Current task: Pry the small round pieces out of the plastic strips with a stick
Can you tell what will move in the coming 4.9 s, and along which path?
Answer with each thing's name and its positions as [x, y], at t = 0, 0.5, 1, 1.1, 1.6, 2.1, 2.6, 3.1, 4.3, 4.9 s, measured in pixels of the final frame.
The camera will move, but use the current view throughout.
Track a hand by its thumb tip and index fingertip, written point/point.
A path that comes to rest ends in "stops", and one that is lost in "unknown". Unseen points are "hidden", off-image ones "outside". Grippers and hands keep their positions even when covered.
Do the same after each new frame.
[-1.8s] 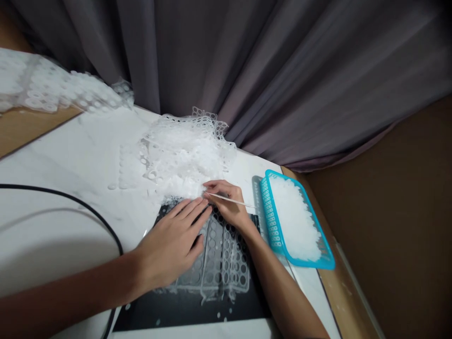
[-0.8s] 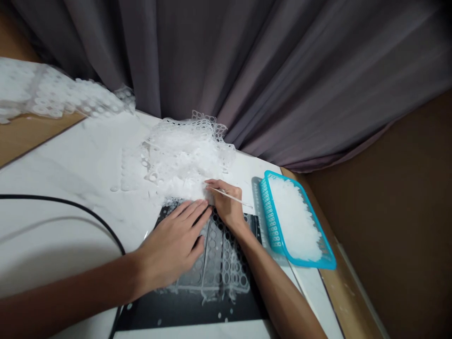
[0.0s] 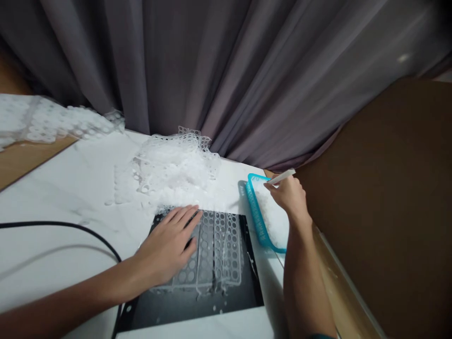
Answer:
white flat prying stick: [280, 177] [218, 200] [218, 201] [218, 202] [224, 190] [245, 179] [245, 184] [216, 199] [223, 188] [299, 194]
right hand: [266, 184]/[270, 183] [202, 195]/[198, 198] [200, 195]/[200, 200] [200, 195]/[199, 200] [204, 187]/[204, 191] [230, 185]/[232, 189] [230, 182]/[229, 183] [196, 194]/[196, 196] [203, 183]/[205, 189] [272, 190]/[275, 192]

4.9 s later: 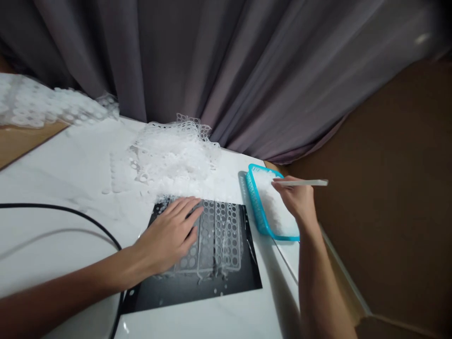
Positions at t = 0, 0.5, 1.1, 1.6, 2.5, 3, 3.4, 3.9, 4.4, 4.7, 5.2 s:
white flat prying stick: [300, 183] [252, 221] [210, 256] [212, 263] [210, 250] [212, 269] [211, 271] [212, 265] [215, 287] [213, 284] [217, 265]
left hand: [197, 225]/[207, 208] [226, 338]/[238, 305] [207, 331]/[218, 296] outside/[218, 297] outside/[217, 303] outside/[216, 308] stops
right hand: [273, 179]/[275, 182] [223, 235]/[225, 232] [175, 272]/[183, 272] [183, 268]/[185, 276] [177, 271]/[183, 273] [179, 272]/[172, 278] [178, 274]/[170, 276] [180, 272]/[174, 279] [177, 274]/[180, 279] [177, 266]/[179, 275] [182, 271]/[178, 272]

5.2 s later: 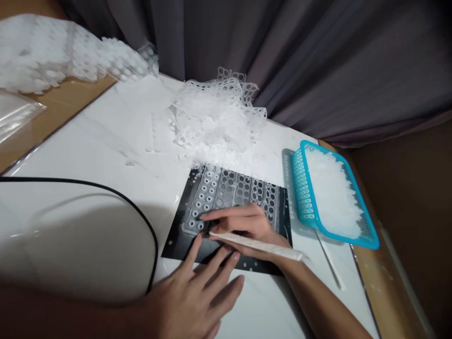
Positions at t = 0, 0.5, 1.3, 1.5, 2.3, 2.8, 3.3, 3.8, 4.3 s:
white flat prying stick: [256, 245] [247, 245] [247, 261] [245, 242] [443, 225] [317, 186] [296, 173] [316, 178] [413, 210]
right hand: [217, 239]/[213, 238] [212, 238]/[208, 242] [209, 236]/[210, 240] [208, 230]/[206, 236] [362, 185]/[362, 187] [283, 177]/[284, 185] [271, 171]/[267, 173] [286, 170]/[282, 172] [342, 182]/[344, 187]

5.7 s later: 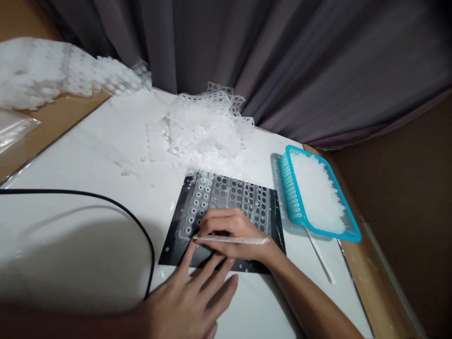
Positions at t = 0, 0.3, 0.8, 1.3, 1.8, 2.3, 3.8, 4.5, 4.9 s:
white flat prying stick: [232, 240] [230, 237] [225, 277] [235, 218] [358, 193] [253, 241] [228, 262] [237, 241] [256, 219]
left hand: [223, 312]/[238, 278] [223, 314]/[238, 278] [223, 316]/[237, 282] [225, 311]/[239, 279] [217, 300]/[242, 273] [227, 314]/[241, 268] [228, 319]/[232, 277] [229, 318]/[239, 269] [229, 318]/[240, 270]
right hand: [197, 241]/[200, 245] [198, 240]/[204, 246] [197, 247]/[204, 253] [200, 213]/[205, 225] [318, 184]/[321, 186] [221, 225]/[217, 230] [202, 226]/[205, 235] [207, 227]/[203, 233] [221, 205]/[225, 216]

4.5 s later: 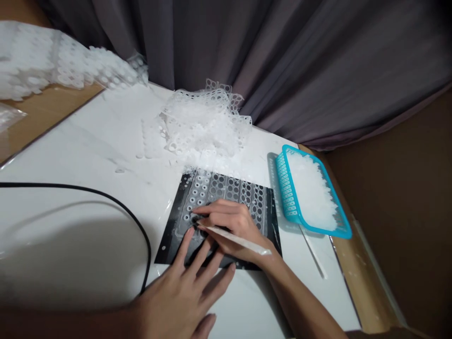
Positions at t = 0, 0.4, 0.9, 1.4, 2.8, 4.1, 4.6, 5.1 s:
white flat prying stick: [234, 238] [253, 216] [334, 204] [227, 237] hidden [237, 233] [227, 252] [301, 201]
left hand: [225, 315]/[235, 266] [226, 315]/[237, 267] [224, 308]/[243, 266] [222, 308]/[238, 260] [223, 303]/[237, 256] [224, 303]/[231, 256] [223, 305]/[229, 259] [223, 305]/[233, 257]
right hand: [204, 225]/[200, 231] [219, 203]/[222, 213] [291, 181]/[293, 186] [198, 231]/[194, 232] unknown

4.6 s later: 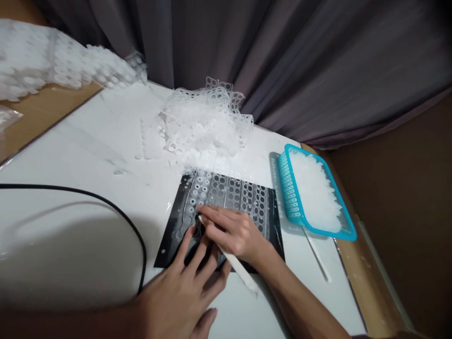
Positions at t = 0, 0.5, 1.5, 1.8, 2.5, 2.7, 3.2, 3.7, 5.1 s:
white flat prying stick: [229, 255] [305, 204] [227, 237] [223, 247] [304, 217] [328, 208] [239, 228] [229, 248] [251, 226]
left hand: [224, 310]/[230, 262] [225, 310]/[235, 261] [225, 305]/[238, 257] [226, 306]/[235, 263] [225, 304]/[242, 259] [225, 303]/[240, 255] [225, 304]/[234, 257] [225, 305]/[233, 257] [223, 286]/[236, 242]
right hand: [207, 226]/[204, 235] [266, 184]/[267, 189] [199, 225]/[196, 227] [198, 225]/[197, 229] unknown

